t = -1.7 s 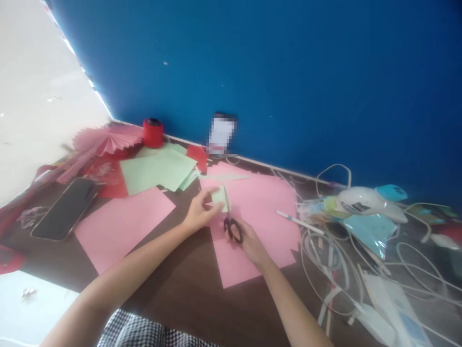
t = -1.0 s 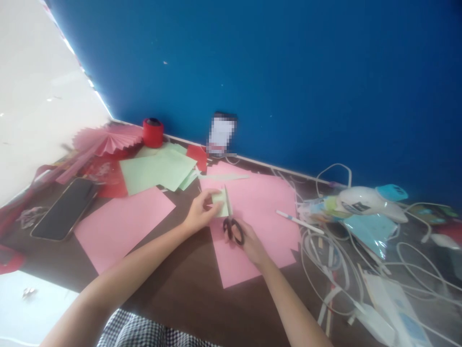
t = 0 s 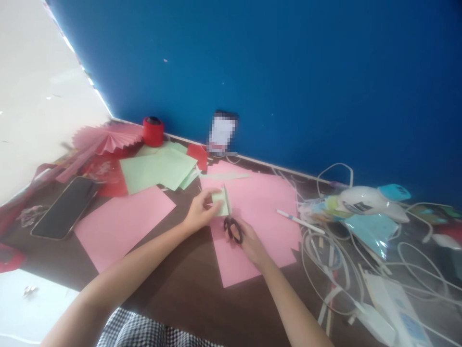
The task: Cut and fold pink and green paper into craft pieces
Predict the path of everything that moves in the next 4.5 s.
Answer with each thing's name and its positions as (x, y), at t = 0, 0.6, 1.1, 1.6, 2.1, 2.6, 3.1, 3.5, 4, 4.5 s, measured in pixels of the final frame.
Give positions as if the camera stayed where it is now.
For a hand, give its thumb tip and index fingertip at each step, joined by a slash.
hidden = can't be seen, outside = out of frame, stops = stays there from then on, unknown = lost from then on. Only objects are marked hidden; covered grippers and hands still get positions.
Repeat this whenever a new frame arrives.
small folded green paper: (220, 202) (220, 203) (220, 202) (219, 198) (213, 189) (217, 192) stops
left hand: (220, 202)/(220, 193) (220, 201)/(220, 193) (221, 201)/(220, 192) (218, 198)/(215, 188) (211, 191)/(209, 187) (219, 199)/(216, 188) (218, 200)/(217, 188) (219, 200)/(215, 197) stops

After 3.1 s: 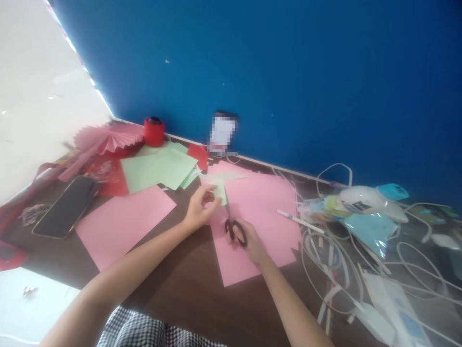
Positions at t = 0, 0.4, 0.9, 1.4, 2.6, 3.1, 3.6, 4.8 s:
left hand: (219, 199)/(217, 188) (219, 199)/(215, 197) (220, 199)/(214, 199) (219, 198)/(215, 197) (218, 197)/(216, 193) (218, 196)/(216, 193) (221, 200)/(220, 196) (221, 200)/(219, 196)

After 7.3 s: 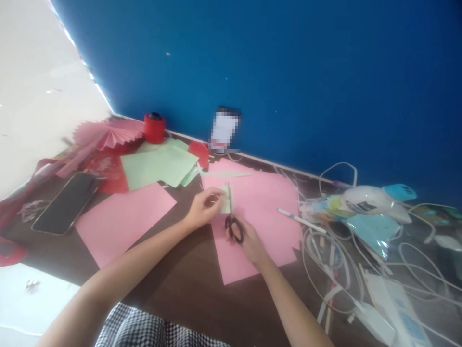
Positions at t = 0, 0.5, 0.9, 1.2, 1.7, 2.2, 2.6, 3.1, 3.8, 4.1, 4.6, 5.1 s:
small folded green paper: (225, 200) (226, 202) (226, 202) (226, 202) (225, 202) (225, 202) (225, 201) (225, 201) (227, 205) (228, 208) stops
left hand: (224, 201)/(225, 197) (225, 202)/(225, 198) (224, 202)/(225, 198) (224, 202)/(225, 198) (224, 202)/(225, 198) (224, 202)/(225, 198) (224, 202)/(225, 198) (224, 202)/(225, 197) (225, 205)/(225, 201) (227, 208)/(228, 204) stops

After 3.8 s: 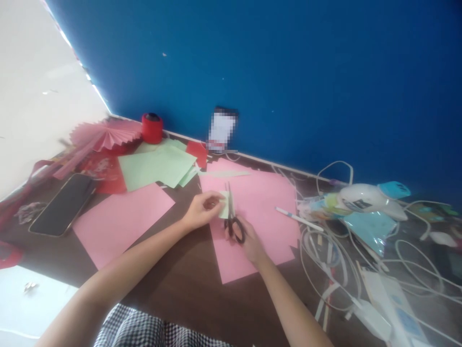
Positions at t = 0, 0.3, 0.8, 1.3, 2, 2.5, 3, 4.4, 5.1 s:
black-handled scissors: (232, 219) (234, 218) (234, 218) (233, 218) (233, 216) (251, 215) (267, 205) (277, 216) (277, 216)
small folded green paper: (224, 204) (226, 207) (226, 208) (226, 209) (223, 206) (192, 173) stops
short green paper strip: hidden hidden hidden hidden hidden (221, 207) (218, 222) (209, 206) (224, 195)
left hand: (223, 204)/(223, 200) (224, 208)/(226, 204) (225, 208)/(226, 205) (225, 209)/(226, 205) (221, 204)/(223, 200) (196, 184)/(200, 178) (218, 218)/(221, 203) (200, 185)/(206, 182) (205, 187)/(209, 184)
right hand: (231, 221)/(226, 226) (232, 221)/(228, 228) (232, 221)/(228, 229) (232, 220)/(227, 228) (232, 219)/(228, 225) (255, 209)/(245, 220) (257, 207)/(258, 208) (222, 207)/(218, 209) (231, 202)/(229, 205)

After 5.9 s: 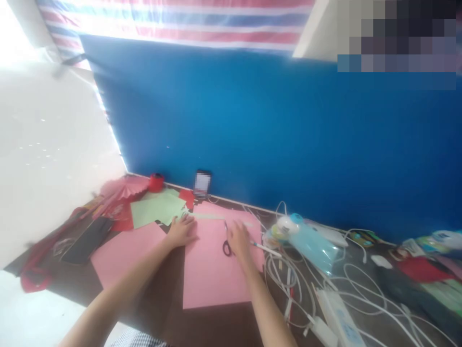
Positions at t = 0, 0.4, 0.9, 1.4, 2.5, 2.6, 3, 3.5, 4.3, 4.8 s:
large pink paper sheet: (215, 260) (208, 263) (208, 263) (207, 262) (205, 267) stops
long green paper strip: (206, 217) (206, 217) (206, 224) (203, 217) (193, 234) (194, 236) (207, 242) (206, 241) (200, 244) (217, 258)
thin roll of tape: hidden hidden hidden hidden hidden hidden (286, 272) (288, 258) (258, 277) (232, 279)
left hand: (197, 237)/(198, 223) (192, 240)/(194, 224) (191, 239)/(192, 226) (191, 239)/(192, 229) (182, 240)/(187, 238) (182, 240)/(187, 238) (192, 237)/(197, 235) (192, 240)/(194, 241) (198, 244)/(199, 245) (224, 267)/(226, 259)
right hand: (231, 231)/(232, 222) (240, 241)/(232, 225) (224, 232)/(218, 228) (219, 227)/(216, 220) (200, 243)/(200, 242) (200, 244)/(200, 243) (263, 259)/(261, 259) (301, 271)/(297, 265) (264, 272)/(261, 267) (242, 270)/(239, 266)

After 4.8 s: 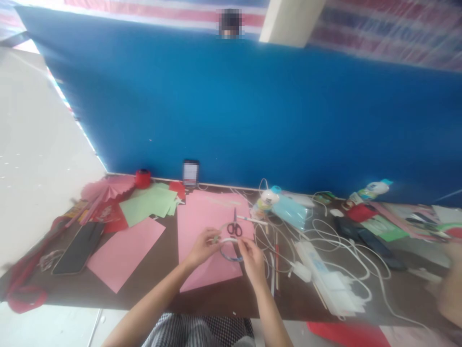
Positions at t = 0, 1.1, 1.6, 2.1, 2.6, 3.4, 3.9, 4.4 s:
long green paper strip: (216, 236) (208, 228) (207, 226) (201, 213) stops
thin roll of tape: (232, 250) (218, 251) (218, 249) (229, 245) (223, 225) (215, 223) stops
left hand: (224, 242)/(224, 235) (211, 241)/(210, 230) (206, 237)/(207, 233) (198, 227)/(199, 223) (201, 226)/(200, 226) (196, 221)/(193, 216) (199, 227)/(196, 222) (200, 228)/(197, 222)
right hand: (239, 240)/(236, 238) (242, 239)/(232, 243) (227, 243)/(226, 240) (233, 236)/(233, 233) (217, 224)/(213, 218) (206, 228)/(203, 227) stops

